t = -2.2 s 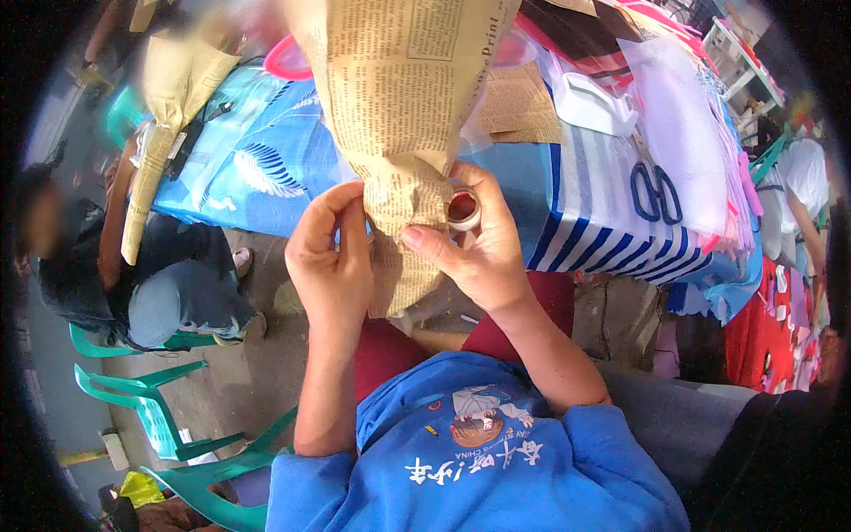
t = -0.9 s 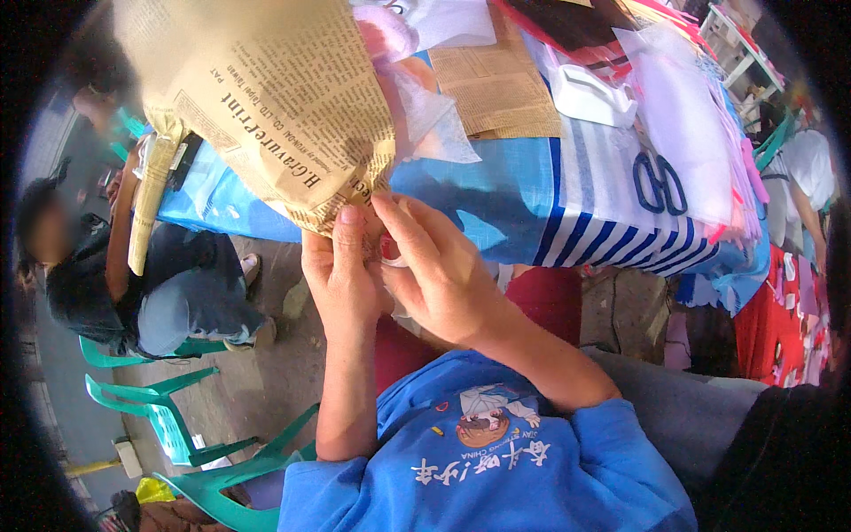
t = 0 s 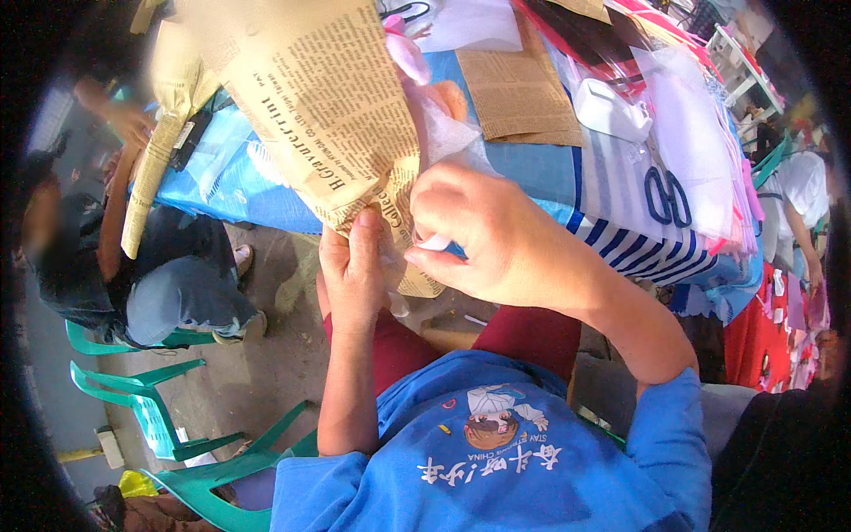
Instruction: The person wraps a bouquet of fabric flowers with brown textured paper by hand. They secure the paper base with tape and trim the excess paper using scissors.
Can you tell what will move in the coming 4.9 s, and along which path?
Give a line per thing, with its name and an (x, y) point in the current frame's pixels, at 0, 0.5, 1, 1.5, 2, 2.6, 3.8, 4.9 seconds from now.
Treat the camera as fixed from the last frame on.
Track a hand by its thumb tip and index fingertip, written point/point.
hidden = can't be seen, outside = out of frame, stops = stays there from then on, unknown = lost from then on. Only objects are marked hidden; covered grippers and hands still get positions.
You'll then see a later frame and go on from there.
fabric flower bouquet in brown newsprint paper: (326, 126) (302, 133) (285, 162) (277, 181) (288, 184) (314, 200) (369, 167) (342, 174)
small roll of clear tape: (431, 239) (449, 218) (446, 205) (437, 205) (434, 207) (403, 212) (452, 215) hidden
left hand: (357, 213)/(366, 191) (345, 214)/(354, 200) (327, 233)/(349, 211) (312, 240)/(342, 212) (307, 253)/(336, 214) (300, 264)/(338, 215) (352, 242)/(373, 221) (350, 244)/(374, 220)
right hand: (419, 256)/(448, 239) (449, 243)/(479, 227) (412, 211)/(446, 213) (395, 208)/(433, 207) (397, 215)/(419, 201) (378, 243)/(394, 245) (425, 226)/(436, 228) (417, 257)/(435, 242)

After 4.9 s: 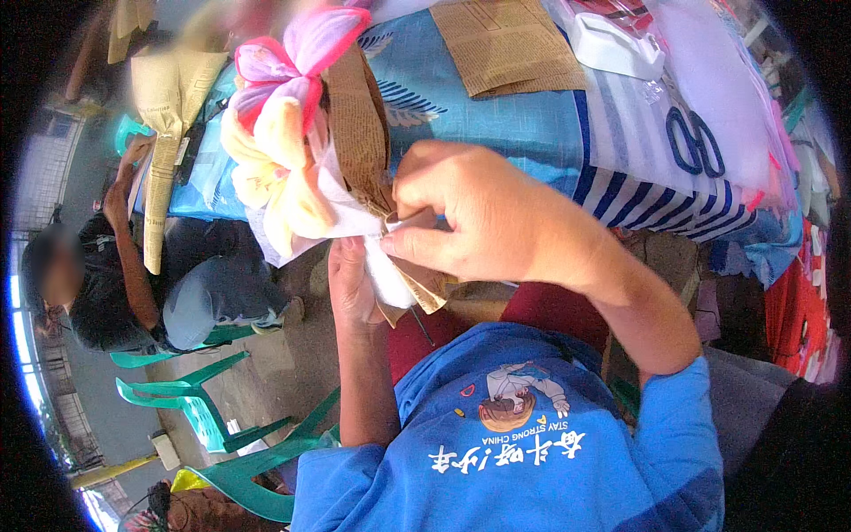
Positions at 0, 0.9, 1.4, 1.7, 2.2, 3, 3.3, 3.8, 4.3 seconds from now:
fabric flower bouquet in brown newsprint paper: (326, 160) (320, 157) (313, 161) (306, 161) (305, 161) (319, 122) (293, 63) outside outside
small roll of clear tape: hidden (407, 140) hidden hidden hidden (422, 184) (440, 138) (437, 82) (484, 57)
left hand: (342, 231)/(370, 200) (312, 238)/(372, 195) (297, 267)/(369, 203) (292, 264)/(370, 202) (302, 262)/(372, 201) (336, 217)/(349, 216) (293, 269)/(272, 258) (372, 133)/(281, 107) (354, 54)/(321, 57)
right hand: (397, 240)/(419, 220) (383, 168)/(410, 140) (380, 201)/(396, 208) (389, 208)/(397, 220) (373, 207)/(390, 214) (376, 188)/(391, 184) (386, 139)/(398, 143) (367, 80)/(409, 93) (412, 44)/(465, 68)

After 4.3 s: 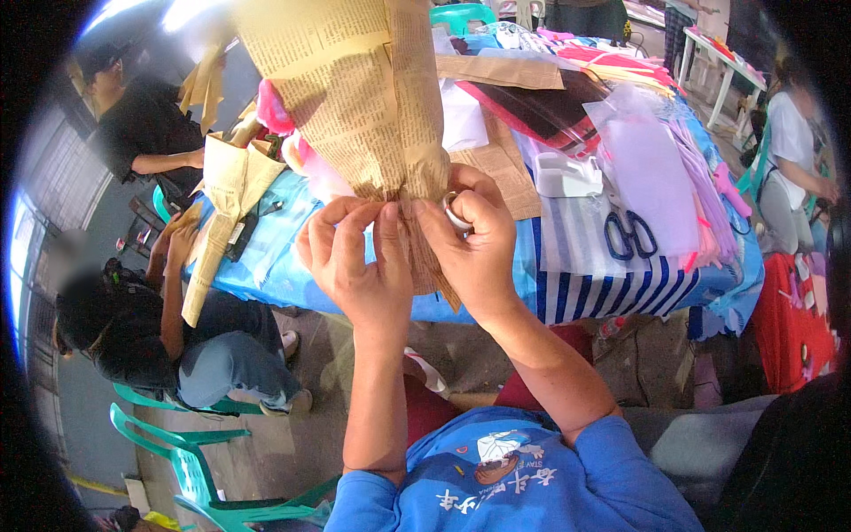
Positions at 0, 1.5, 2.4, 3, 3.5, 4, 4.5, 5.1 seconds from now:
fabric flower bouquet in brown newsprint paper: (366, 113) (377, 109) (371, 120) (361, 123) (357, 127) (349, 125) (361, 131) (359, 142)
small roll of clear tape: (459, 211) (475, 208) (474, 219) (471, 222) (471, 222) (464, 222) (468, 223) (463, 228)
left hand: (393, 209)/(377, 209) (370, 214)/(359, 188) (377, 214)/(375, 198) (368, 208)/(383, 207) (363, 205)/(385, 211) (378, 207)/(389, 209) (370, 263)/(347, 247) (424, 225)/(417, 215)
right hand: (422, 204)/(448, 219) (442, 197)/(471, 218) (440, 210)/(467, 224) (438, 219)/(461, 228) (438, 219)/(461, 227) (433, 217)/(460, 228) (434, 219)/(461, 230) (426, 228)/(446, 232)

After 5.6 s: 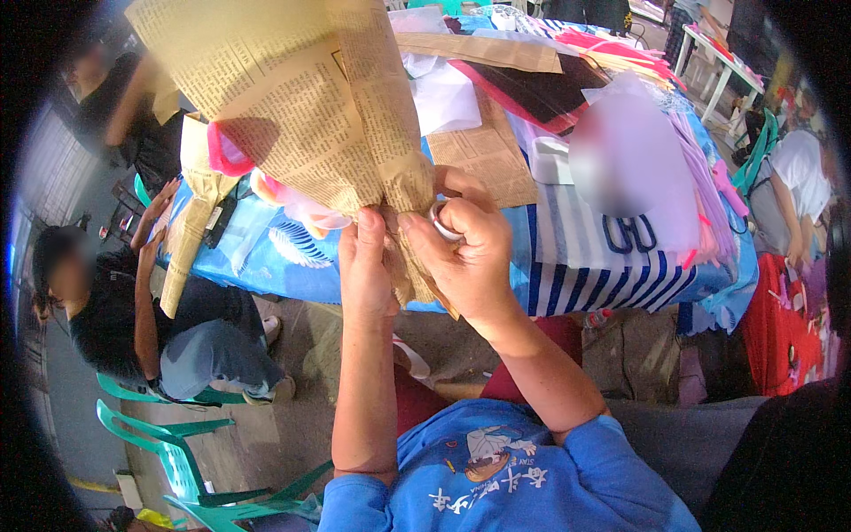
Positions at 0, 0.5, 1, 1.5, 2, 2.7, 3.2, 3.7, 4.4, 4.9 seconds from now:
fabric flower bouquet in brown newsprint paper: (326, 120) (301, 132) (308, 134) (306, 141) (297, 157) (279, 162) (294, 164) (289, 173) (271, 182) (262, 189)
small roll of clear tape: (447, 219) (441, 223) (434, 220) (448, 227) hidden hidden hidden hidden (406, 223) (399, 226)
left hand: (353, 208)/(377, 181) (353, 237)/(384, 192) (376, 217)/(395, 206) (380, 225)/(392, 209) (350, 245)/(372, 207) (311, 272)/(370, 230) (327, 285)/(399, 238) (299, 289)/(379, 235) (286, 295)/(370, 237) (293, 299)/(369, 234)
right hand: (411, 216)/(438, 231) (401, 231)/(429, 231) (400, 231)/(420, 227) (425, 228)/(454, 222) (436, 221)/(469, 214) (416, 237)/(435, 238) (406, 252)/(422, 248) (389, 259)/(414, 262) (372, 253)/(383, 238) (362, 265)/(367, 245)

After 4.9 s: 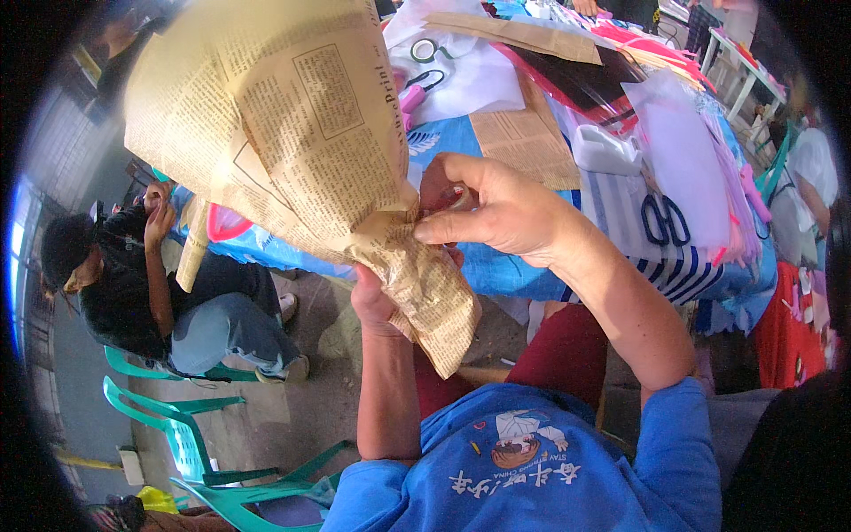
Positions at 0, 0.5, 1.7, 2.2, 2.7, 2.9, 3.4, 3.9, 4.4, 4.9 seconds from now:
fabric flower bouquet in brown newsprint paper: (306, 153) (293, 152) (422, 80) (425, 79) (406, 87) (412, 84) (428, 73) (433, 68) (421, 88) (410, 106)
small roll of clear tape: (459, 198) (450, 194) (504, 163) (506, 168) (499, 170) (506, 166) (515, 168) (525, 159) (535, 159) (538, 161)
left hand: (336, 271)/(416, 208) (366, 273)/(412, 175) (456, 204)/(420, 177) (458, 203)/(422, 176) (447, 182)/(446, 180) (444, 178)/(453, 183) (448, 179)/(454, 168) (394, 160)/(391, 141) (420, 167)/(440, 175) (444, 204)/(442, 211)
right hand: (419, 237)/(422, 217) (427, 222)/(416, 190) (481, 155)/(468, 131) (482, 161)/(478, 136) (472, 170)/(476, 141) (479, 166)/(483, 137) (482, 163)/(490, 135) (491, 162)/(502, 136) (498, 172)/(506, 142) (498, 177)/(504, 145)

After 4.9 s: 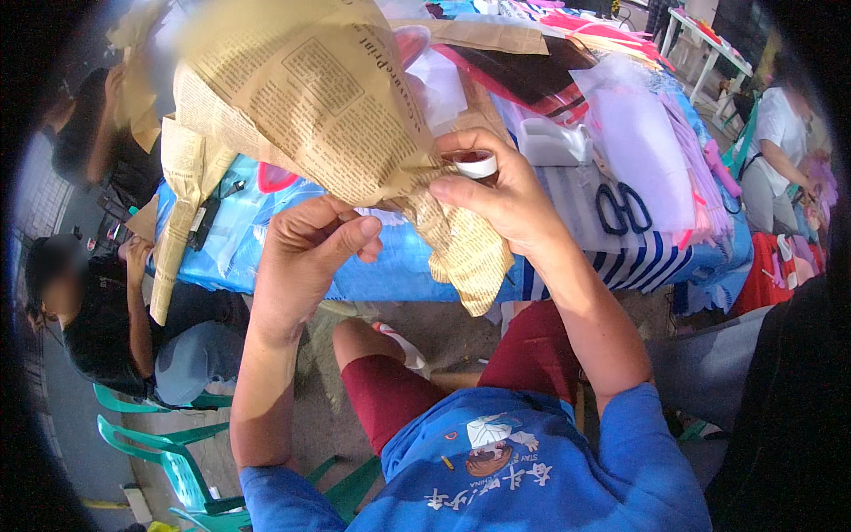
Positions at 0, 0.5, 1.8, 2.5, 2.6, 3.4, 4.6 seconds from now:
fabric flower bouquet in brown newsprint paper: (332, 126) (310, 142) (282, 214) (290, 221) (290, 222) (296, 179) (350, 107)
small roll of clear tape: (472, 164) (468, 179) (453, 223) (450, 228) (451, 222) (451, 208) (464, 162)
left hand: (372, 222)/(372, 229) (355, 223)/(356, 252) (307, 288)/(346, 278) (294, 292)/(326, 326) (288, 292)/(319, 321) (337, 255)/(335, 250) (356, 204)/(363, 201)
right hand: (430, 186)/(437, 152) (427, 208)/(428, 166) (418, 273)/(413, 205) (416, 279)/(407, 212) (417, 275)/(408, 211) (420, 237)/(415, 206) (425, 159)/(429, 144)

